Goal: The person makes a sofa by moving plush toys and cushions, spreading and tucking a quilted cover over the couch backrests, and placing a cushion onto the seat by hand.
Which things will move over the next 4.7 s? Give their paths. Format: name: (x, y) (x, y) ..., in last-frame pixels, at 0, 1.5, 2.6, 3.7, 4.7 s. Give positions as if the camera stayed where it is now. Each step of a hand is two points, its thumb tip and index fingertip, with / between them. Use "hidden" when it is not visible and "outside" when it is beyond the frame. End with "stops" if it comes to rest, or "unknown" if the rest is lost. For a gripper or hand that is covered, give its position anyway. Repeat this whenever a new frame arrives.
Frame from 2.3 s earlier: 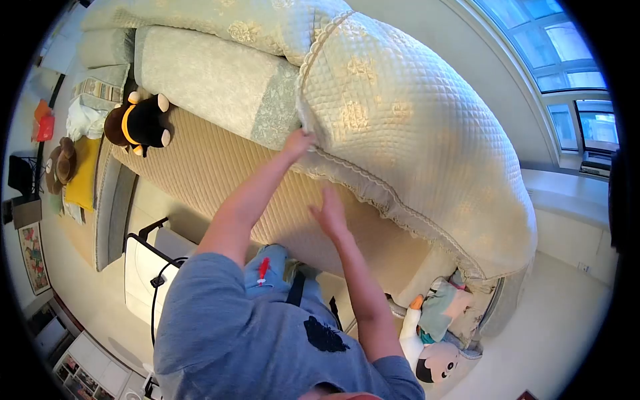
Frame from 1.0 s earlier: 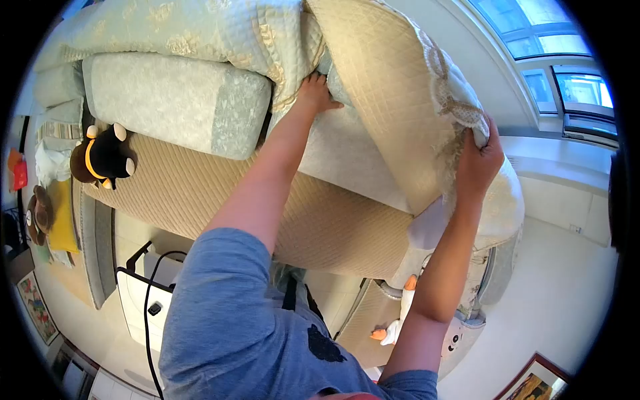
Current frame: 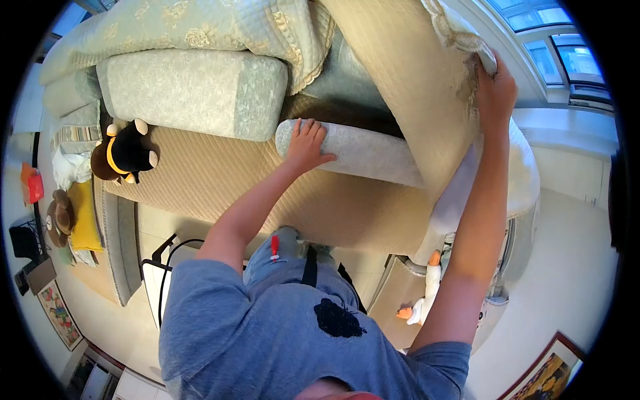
short quilted floral sofa cover: (425, 90) (411, 120) (397, 88) stops
long quilted floral sofa cover: (175, 25) (175, 25) (175, 25) (154, 35) (99, 43)
long grey back cushion: (190, 92) (190, 92) (190, 92) (145, 91) (138, 95)
left hand: (333, 156)/(324, 128) (255, 124)/(253, 123) (232, 180)/(227, 175) (184, 84)/(179, 62) (175, 90)/(170, 67)
right hand: (479, 56)/(484, 46) (344, 211)/(347, 199) (303, 167)/(303, 156) (240, 45)/(243, 43) outside

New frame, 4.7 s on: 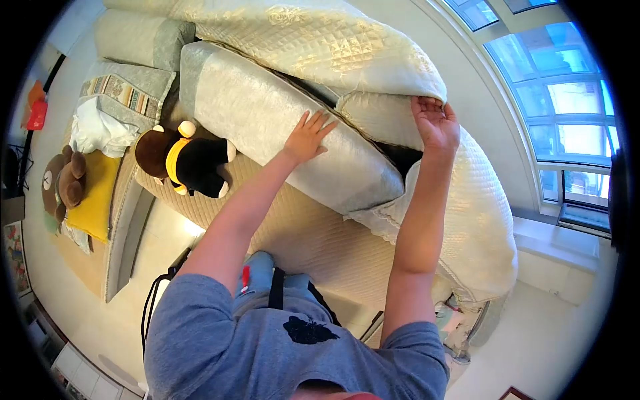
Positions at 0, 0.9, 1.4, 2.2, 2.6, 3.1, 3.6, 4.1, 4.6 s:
long quilted floral sofa cover: (295, 35) (301, 32) (281, 27) (321, 27) (294, 59) (300, 58) (306, 71) (303, 91) (297, 68)
long grey back cushion: (280, 125) (320, 170) stops
left hand: (326, 147)/(336, 122) (375, 93)/(397, 105) (343, 87)/(354, 95) (284, 4)/(282, 9) (257, 88)/(263, 84) (245, 79)/(254, 77) (247, 117)/(245, 118) (222, 119)/(218, 108) (251, 128)/(247, 128)
right hand: (445, 105)/(443, 104) (376, 131)/(372, 116) (427, 141)/(424, 118) (406, 149)/(388, 144) (393, 178)/(380, 168) (393, 177)/(395, 176) (392, 214)/(398, 209) (405, 231)/(405, 226) (386, 220)/(398, 210)

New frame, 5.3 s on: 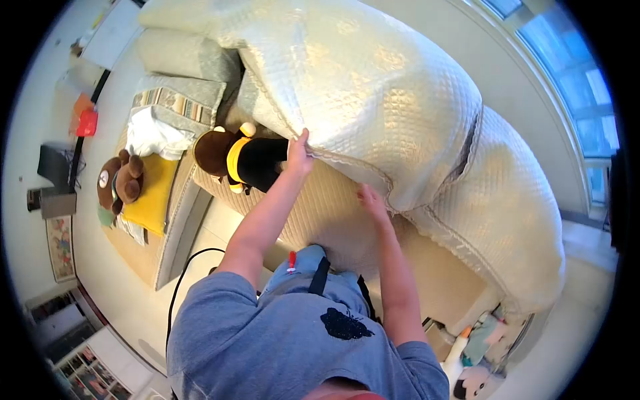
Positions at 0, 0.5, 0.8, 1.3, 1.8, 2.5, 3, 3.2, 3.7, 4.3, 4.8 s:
long quilted floral sofa cover: (330, 80) (326, 69) (287, 55) (266, 36) (249, 23) (269, 26) (286, 31) (270, 15) (242, 22) (223, 14) (212, 11)
left hand: (305, 130)/(304, 125) (296, 131)/(300, 130) (281, 145)/(287, 151) (213, 129)/(216, 132) (234, 100)/(245, 107) (247, 62)/(252, 67) (240, 36)/(254, 35) outside (204, 31)/(207, 32) (192, 59)/(198, 56) (191, 34)/(191, 31)
right hand: (365, 188)/(362, 185) (316, 120)/(309, 124) (326, 121)/(320, 120) (336, 135)/(332, 129) (330, 137)/(327, 131) (332, 149)/(336, 141) (324, 155)/(329, 150) (317, 137)/(319, 135) (271, 125)/(271, 121) (192, 53)/(206, 40) (201, 45)/(205, 42)

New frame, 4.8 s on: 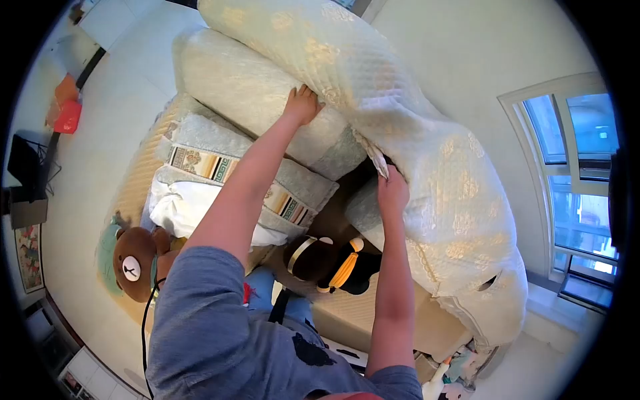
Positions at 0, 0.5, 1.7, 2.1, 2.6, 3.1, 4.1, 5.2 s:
long quilted floral sofa cover: (410, 130) (402, 121) (357, 131) (357, 125) (367, 139) (372, 141) (417, 189) (415, 191)
left hand: (322, 104)/(314, 91) (307, 114)/(300, 107) (138, 84)/(158, 70) (153, 48)/(158, 51) (172, 92)/(174, 97) (231, 119)/(233, 125) (328, 172)/(329, 175) (296, 180)/(295, 182)
right hand: (382, 174)/(386, 172) (388, 174)/(391, 164) (365, 233)/(361, 225) (361, 221)/(357, 211) (347, 227)/(342, 217) (345, 249)/(346, 244) (444, 288)/(442, 287) (435, 281)/(429, 276)

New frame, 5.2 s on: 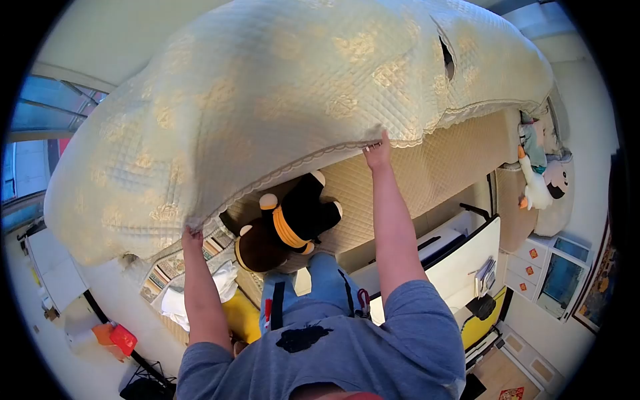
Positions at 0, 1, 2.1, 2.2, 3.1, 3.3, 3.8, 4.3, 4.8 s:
long quilted floral sofa cover: (240, 110) (222, 123) (163, 144) (155, 147) (155, 149) (157, 143) (146, 154) (167, 151) (183, 132)
grey pillow with patterned stripe: (180, 262) (180, 262) (180, 262) (180, 262) (180, 262) (180, 262) (180, 262) (180, 262) (180, 277)
left hand: (186, 226)/(190, 225) (191, 226)/(193, 226) (133, 231)/(115, 234) (124, 236)/(110, 244) (125, 242)/(132, 240) (121, 233)/(124, 233) (108, 239)/(98, 249) (136, 241)/(121, 236) (160, 282)/(152, 280)
right hand: (382, 131)/(375, 132) (369, 118)/(381, 98) (224, 191)/(207, 176) (192, 207)/(170, 201) (165, 195)/(151, 187) (165, 184)/(158, 180) (144, 197)/(131, 195) (153, 201)/(133, 199) (252, 272)/(240, 258)

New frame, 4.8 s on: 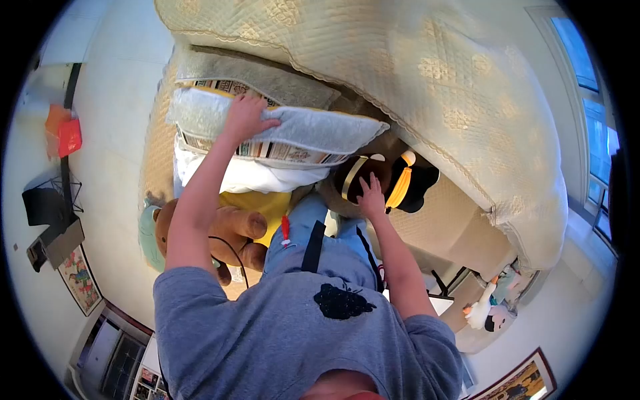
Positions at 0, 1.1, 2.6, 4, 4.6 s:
grey pillow with patterned stripe: (275, 135) (300, 163) (282, 115) (355, 189) (355, 189)
black and brown plush monkey: (390, 183) (390, 183) (390, 183) (417, 214) (417, 212)
left hand: (278, 122)/(263, 109) (274, 196)/(268, 186) (341, 171)/(336, 167) (436, 231)/(431, 228) (432, 236)/(432, 230)
right hand: (359, 198)/(362, 178) (388, 249)/(391, 242) (368, 272)/(371, 265) (395, 253)/(415, 247) (398, 254)/(426, 249)

